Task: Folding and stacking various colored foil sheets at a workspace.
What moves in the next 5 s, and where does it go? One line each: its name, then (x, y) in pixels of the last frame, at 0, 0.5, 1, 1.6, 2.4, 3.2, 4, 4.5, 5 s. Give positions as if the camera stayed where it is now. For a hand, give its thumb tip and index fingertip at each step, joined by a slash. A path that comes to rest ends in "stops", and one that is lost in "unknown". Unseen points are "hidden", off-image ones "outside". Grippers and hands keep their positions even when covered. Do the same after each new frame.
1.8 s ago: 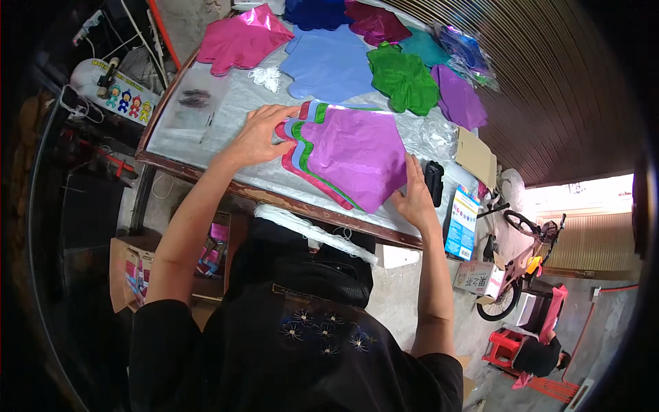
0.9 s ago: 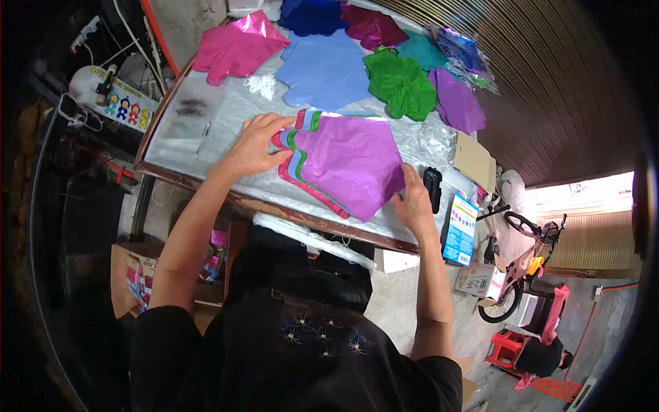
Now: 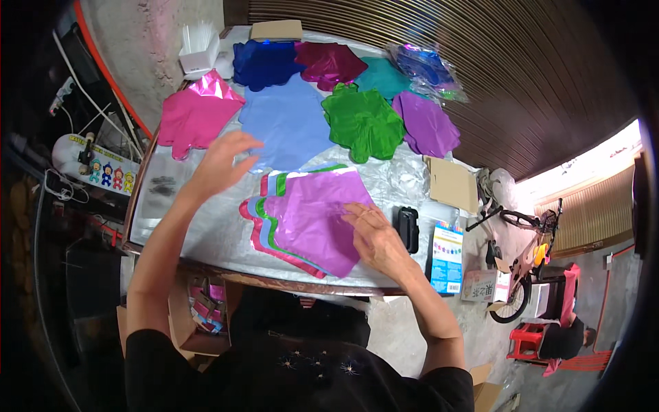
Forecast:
shiny dark blue foil sheet: (266, 64) (266, 64) (263, 60) (267, 58) (233, 8) (346, 180) (336, 216) (335, 219) (325, 223)
left hand: (254, 159)/(259, 145) (264, 85)/(264, 83) (267, 79)/(256, 77) (265, 59)/(262, 60) outside (289, 221)/(293, 215) (249, 219)/(240, 195) (262, 224)/(250, 195) (252, 208)/(246, 185)
right hand: (359, 236)/(346, 218) (367, 212)/(356, 197) (319, 123)/(305, 105) (273, 89)/(272, 77) (259, 92)/(269, 76) (430, 155)/(382, 160) (374, 224)/(377, 226) (379, 225)/(390, 219) (338, 255)/(329, 232)

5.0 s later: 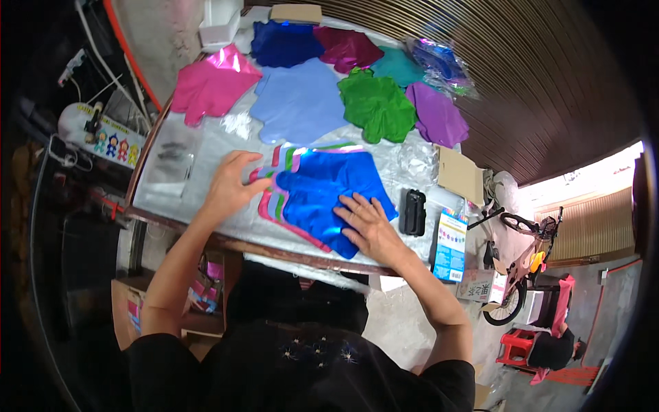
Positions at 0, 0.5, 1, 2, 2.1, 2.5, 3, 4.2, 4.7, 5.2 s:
shiny magenta foil sheet: (347, 48) (347, 48) (347, 48) (353, 48) (349, 46) (348, 50) (352, 16) (358, 187) (350, 199) (345, 201)
left hand: (263, 178)/(260, 154) (340, 64)/(339, 65) (343, 67)/(346, 66) (348, 60)/(340, 60) (347, 56)/(340, 58) (344, 46)/(339, 44) outside (300, 197)/(312, 195) (298, 233)/(298, 216) (311, 242)/(311, 224)
right hand: (346, 233)/(339, 209) (375, 221)/(371, 193) (398, 196)/(393, 172) (363, 69)/(365, 52) (355, 66)/(359, 54) (343, 62)/(351, 57) (334, 67)/(347, 58) (382, 197)/(384, 181) (371, 207)/(373, 197) (380, 216)/(399, 192)

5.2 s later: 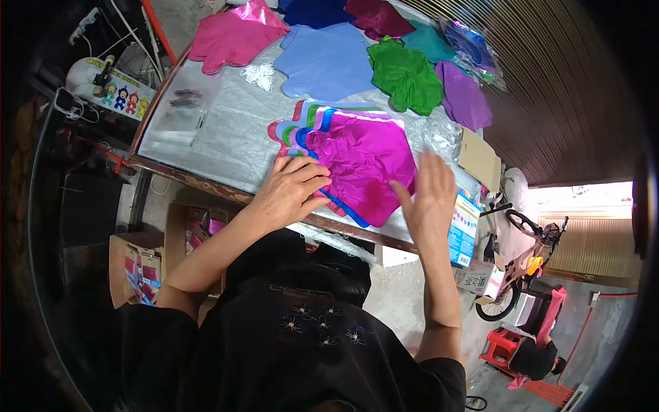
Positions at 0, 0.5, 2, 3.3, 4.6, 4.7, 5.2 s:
shiny magenta foil sheet: (364, 165) (319, 176) stops
teal foil sheet: (427, 41) (427, 41) (431, 43) (428, 27) (376, 159) (376, 161) (372, 163)
left hand: (325, 202)/(327, 184) (305, 132)/(307, 122) (423, 41)/(418, 39) (413, 41)/(425, 40) (281, 143)/(286, 113) (280, 142)/(284, 112) (281, 136)/(283, 108)
right hand: (398, 184)/(420, 163) (379, 199)/(389, 167) (428, 65)/(428, 59) (474, 69)/(438, 69) (393, 203)/(389, 198) (396, 211)/(391, 208) (418, 232)/(420, 229)

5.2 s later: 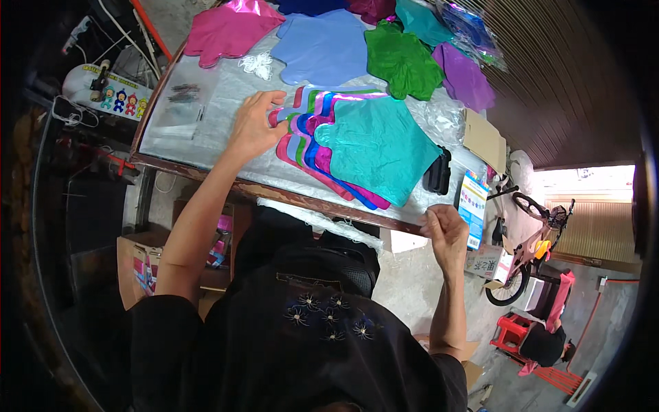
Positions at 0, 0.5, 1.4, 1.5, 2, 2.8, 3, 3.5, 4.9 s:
stack of colored foil sheets (purple, green, light blue, pink): (293, 146) (293, 146) (293, 146) (293, 146) (295, 148) (296, 147) (335, 141) stops
shiny dark blue foil sheet: (311, 154) (311, 154) (311, 154) (311, 154) (312, 156) (332, 177) hidden hidden hidden
shiny magenta foil sheet: (323, 161) (323, 161) (323, 161) (323, 161) (321, 162) (386, 192) hidden hidden hidden
teal foil sheet: (378, 147) (378, 147) (374, 144) (374, 144) (373, 144) (362, 141) (341, 135) stops
left hand: (283, 123)/(283, 95) (282, 125)/(286, 96) (283, 135)/(289, 95) (286, 132)/(289, 93) (292, 126)/(290, 91) (289, 126)/(292, 94) (279, 127)/(287, 95) (275, 133)/(294, 99) (273, 133)/(289, 105)
right hand: (427, 215)/(429, 212) (428, 186)/(434, 142) (422, 182)/(425, 137) (422, 181)/(425, 138) (422, 181)/(427, 137) (414, 173)/(417, 137) (397, 166)/(399, 132) (394, 167)/(403, 129) (393, 161)/(397, 130)

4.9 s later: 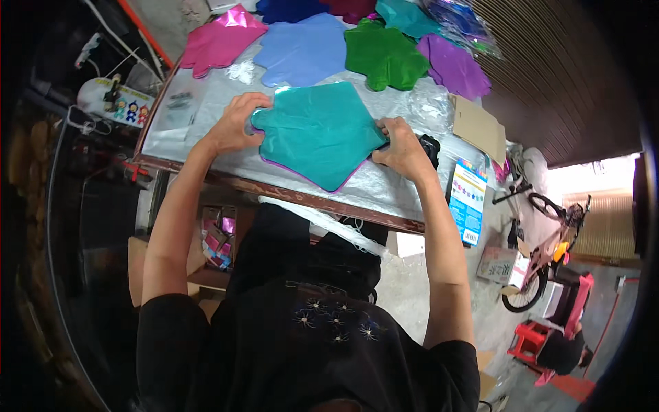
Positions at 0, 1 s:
left hand: (258, 133)/(269, 106) (261, 155)/(262, 123)

